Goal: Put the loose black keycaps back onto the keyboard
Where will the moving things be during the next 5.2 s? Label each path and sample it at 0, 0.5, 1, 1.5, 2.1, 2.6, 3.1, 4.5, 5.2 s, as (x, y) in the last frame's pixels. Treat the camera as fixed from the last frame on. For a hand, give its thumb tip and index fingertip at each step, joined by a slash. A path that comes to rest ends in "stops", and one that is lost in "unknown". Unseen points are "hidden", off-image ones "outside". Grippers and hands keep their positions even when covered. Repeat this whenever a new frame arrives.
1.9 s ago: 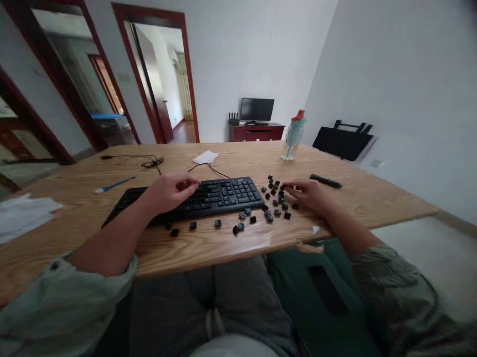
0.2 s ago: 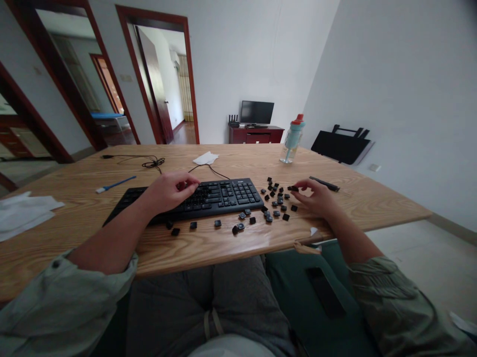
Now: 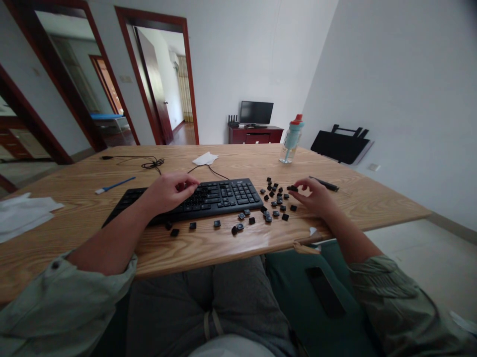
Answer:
black keycap: (294, 188) (295, 190) (295, 190) (295, 190) (295, 190) (295, 190) (294, 189) (295, 190) (295, 175)
left hand: (196, 187)/(196, 186) (196, 187)/(196, 187) (186, 182)/(186, 182) (187, 183)/(187, 179) (186, 183)/(186, 182) stops
right hand: (290, 191)/(293, 188) (293, 199)/(292, 199) (297, 203)/(294, 204) (307, 198)/(305, 193) (300, 198)/(297, 195) (305, 196)/(304, 194) (292, 187)/(289, 187) (296, 192)/(295, 190) (298, 174)/(293, 178)

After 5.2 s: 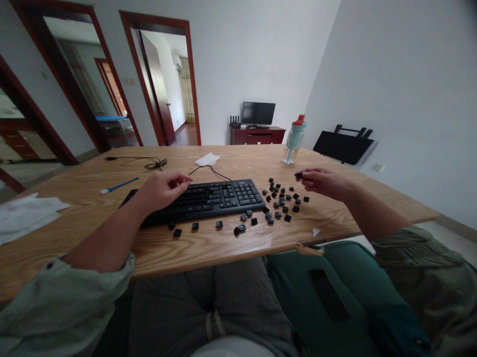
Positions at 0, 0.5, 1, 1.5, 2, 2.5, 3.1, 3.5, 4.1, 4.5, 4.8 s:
black keycap: (299, 176) (298, 177) (299, 178) (271, 178) (211, 180) (212, 180) (206, 188) stops
left hand: (189, 184)/(189, 184) (189, 183)/(189, 183) (189, 183)/(189, 182) (195, 184)/(196, 181) (209, 186)/(213, 179) (206, 186)/(211, 179) (206, 190)/(207, 191) stops
right hand: (302, 175)/(297, 178) (298, 177)/(298, 178) (296, 182)/(296, 180) (270, 178)/(271, 183) (209, 179)/(215, 187) (212, 180)/(212, 188) (222, 175)/(224, 183) (223, 177)/(225, 184) stops

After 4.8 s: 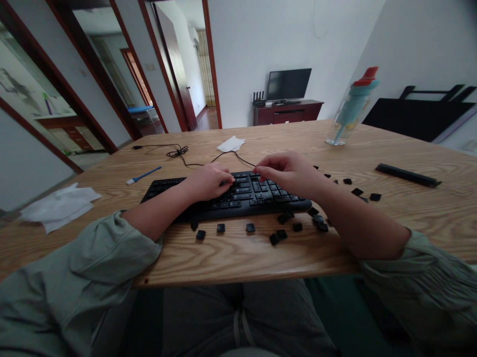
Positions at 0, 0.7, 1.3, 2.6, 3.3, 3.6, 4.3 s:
left hand: (231, 184)/(234, 186) (220, 186)/(234, 185) (230, 184)/(233, 183) (231, 184)/(234, 184) (231, 184)/(234, 183) (232, 183)/(234, 186) (216, 177)/(230, 177)

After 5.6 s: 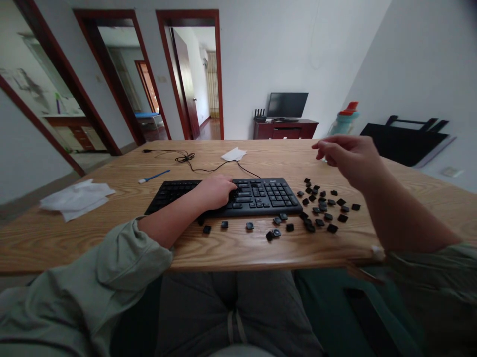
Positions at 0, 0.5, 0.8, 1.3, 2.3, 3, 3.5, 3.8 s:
black keycap: (334, 192) (334, 192) (333, 192) (265, 175) hidden (184, 221) (182, 228) (179, 228)
left hand: (227, 192)/(234, 193) (226, 192)/(235, 192) (225, 190)/(233, 190) (258, 187)/(261, 175) (243, 181)/(244, 176) (197, 228)/(196, 223) (179, 236)/(180, 228) (178, 236)/(183, 225)
right hand: (317, 145)/(312, 150) (338, 191)/(336, 189) (333, 193)/(332, 194) (269, 179)/(263, 175) (321, 168)/(318, 165) (376, 284)/(367, 276) (277, 301)/(276, 277) (278, 313)/(275, 283)

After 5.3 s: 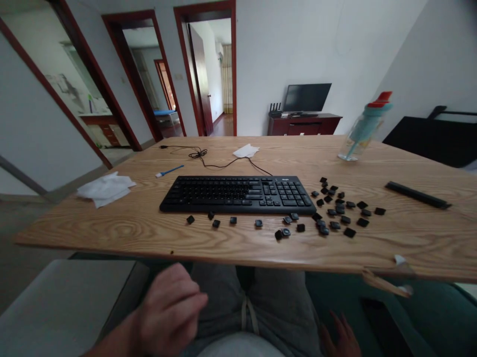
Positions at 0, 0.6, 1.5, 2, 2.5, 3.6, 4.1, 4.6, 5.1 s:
left hand: (190, 297)/(208, 291) (203, 302)/(203, 312) (213, 321)/(226, 322) (214, 236)/(219, 232) (218, 234)/(223, 231) stops
right hand: (322, 323)/(323, 310) (265, 292)/(264, 299) (273, 309)/(273, 306) (273, 300)/(273, 300) (361, 238)/(349, 228) (362, 197)/(350, 194) (377, 205)/(361, 202) (381, 213)/(368, 208) (365, 207)/(354, 204)

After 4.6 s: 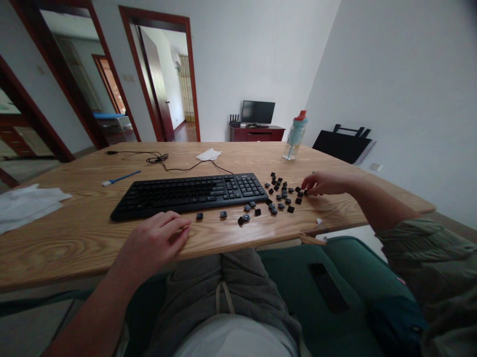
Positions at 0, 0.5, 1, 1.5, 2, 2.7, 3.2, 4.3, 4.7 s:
left hand: (186, 230)/(189, 226) (186, 230)/(188, 227) (187, 230)/(188, 227) (186, 230)/(188, 227) (183, 229)/(187, 229) (184, 229)/(187, 230) (186, 230)/(188, 229) (183, 230)/(188, 226) (195, 291)/(200, 275)
right hand: (309, 193)/(302, 192) (299, 190)/(293, 189) (280, 205)/(272, 202) (255, 209)/(246, 210) (252, 212)/(249, 211) (247, 196)/(241, 197) (251, 200)/(245, 201) (238, 212)/(238, 213) (284, 174)/(282, 176)

